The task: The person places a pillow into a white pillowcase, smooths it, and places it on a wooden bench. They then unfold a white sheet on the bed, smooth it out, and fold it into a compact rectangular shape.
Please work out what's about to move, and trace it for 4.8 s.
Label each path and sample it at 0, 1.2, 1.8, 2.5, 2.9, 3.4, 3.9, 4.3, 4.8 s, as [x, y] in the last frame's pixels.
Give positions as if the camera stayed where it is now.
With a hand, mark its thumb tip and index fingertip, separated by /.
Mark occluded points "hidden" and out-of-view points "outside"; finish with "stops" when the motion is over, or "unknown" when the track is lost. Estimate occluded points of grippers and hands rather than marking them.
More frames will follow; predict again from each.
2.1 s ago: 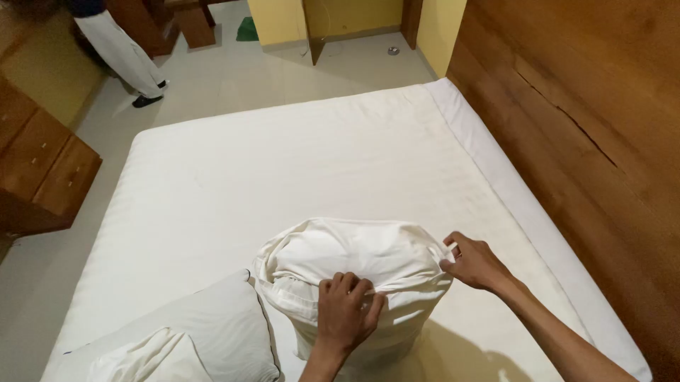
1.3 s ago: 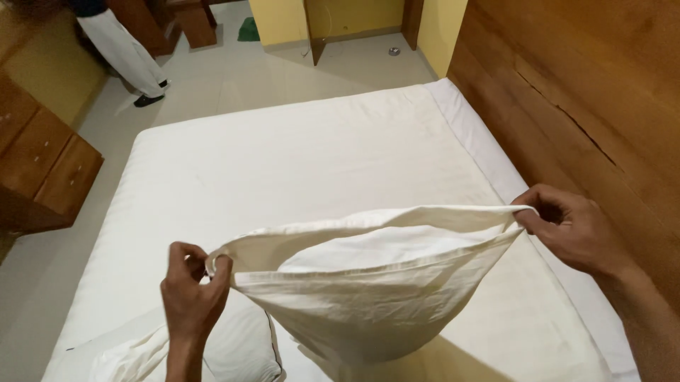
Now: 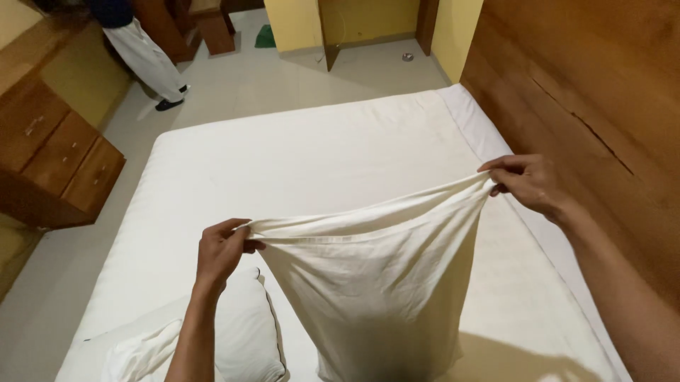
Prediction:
pillow in white pillowcase: [377, 292] [366, 286] [371, 248] [366, 240] [368, 241] [363, 239] [367, 239] stops
left hand: [246, 231]/[254, 224] [353, 323]/[343, 304] [367, 265]/[357, 248] [369, 269]/[359, 252] [368, 267]/[357, 249] [361, 228]/[354, 214] [360, 224]/[353, 209] [359, 223]/[353, 209] [358, 217]/[351, 203]
right hand: [494, 178]/[482, 176] [413, 309]/[414, 287] [372, 265]/[374, 246] [371, 268]/[373, 248] [369, 261]/[372, 247] [369, 232]/[371, 212] [365, 229]/[366, 210] [364, 228]/[365, 210] [363, 223]/[363, 204]

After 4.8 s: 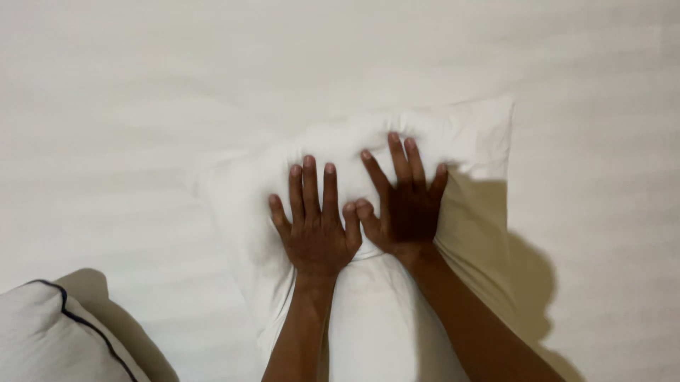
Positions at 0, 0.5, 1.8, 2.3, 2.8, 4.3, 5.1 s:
pillow in white pillowcase: [372, 255] [366, 258] [393, 329] hidden [435, 299] [419, 262] [419, 228]
left hand: [351, 201]/[332, 161] [232, 172]/[213, 164] outside unknown
right hand: [359, 197]/[361, 151] [451, 120]/[472, 131] outside unknown

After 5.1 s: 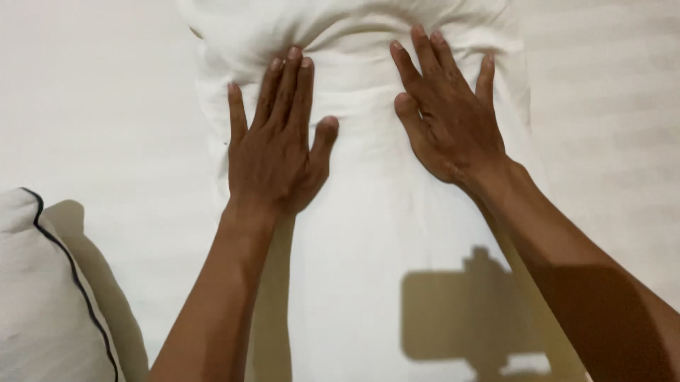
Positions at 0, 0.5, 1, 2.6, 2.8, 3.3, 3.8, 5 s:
pillow in white pillowcase: [367, 180] [356, 206] [339, 234] [363, 180] [366, 189] [371, 194] [367, 217] [357, 207]
left hand: [330, 117]/[304, 60] [293, 94]/[264, 54] [240, 117]/[212, 86] [253, 311]/[216, 267] [385, 300]/[362, 236] [389, 189]/[381, 130] [382, 121]/[365, 69] [366, 57]/[327, 5]
right hand: [399, 98]/[393, 45] [420, 80]/[424, 36] [413, 85]/[422, 42] [516, 252]/[519, 205] [449, 274]/[453, 205] [379, 188]/[379, 130] [385, 125]/[380, 78] [387, 60]/[410, 9]

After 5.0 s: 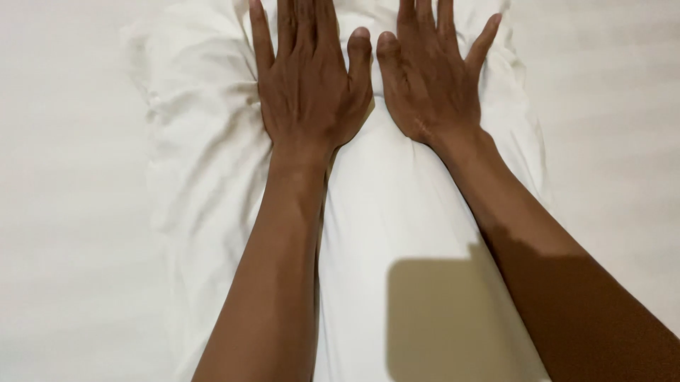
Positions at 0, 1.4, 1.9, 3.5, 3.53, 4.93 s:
pillow in white pillowcase: [356, 212] [322, 150] [335, 220] outside outside hidden
left hand: [364, 29]/outside outside outside unknown
right hand: [388, 37]/outside [549, 329]/[550, 308] outside outside outside unknown

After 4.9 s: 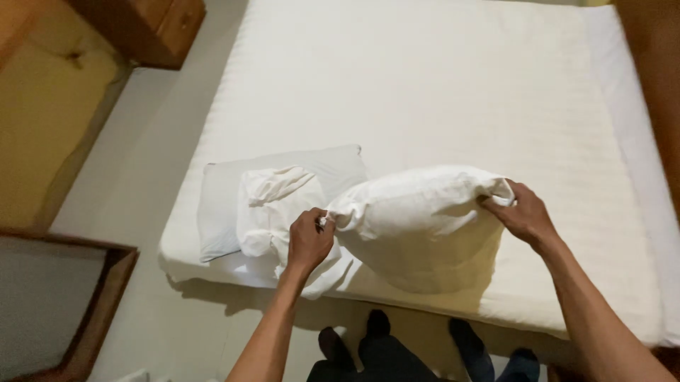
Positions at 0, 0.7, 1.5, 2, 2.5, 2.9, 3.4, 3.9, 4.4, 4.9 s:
pillow in white pillowcase: [420, 225] [79, 115] [52, 181] outside outside outside outside outside outside outside
left hand: [333, 224]/[328, 217] outside outside outside outside outside outside outside outside outside
right hand: [477, 203]/[487, 186] [228, 7]/outside [60, 83]/[62, 78] outside unknown

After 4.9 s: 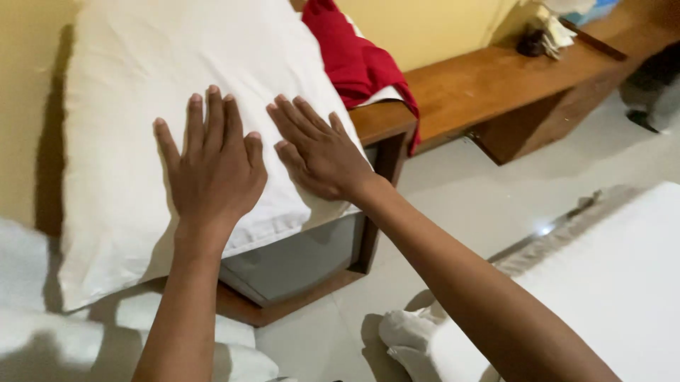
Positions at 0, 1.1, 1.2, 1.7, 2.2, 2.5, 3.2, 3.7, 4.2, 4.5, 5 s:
empty white pillowcase: [414, 340] [414, 340] [414, 340] outside outside outside outside outside outside outside outside
left hand: [251, 137]/[226, 103] outside outside [574, 381]/[571, 381] outside outside outside outside outside outside outside
right hand: [281, 147]/[276, 111] outside outside outside outside outside outside outside outside outside outside

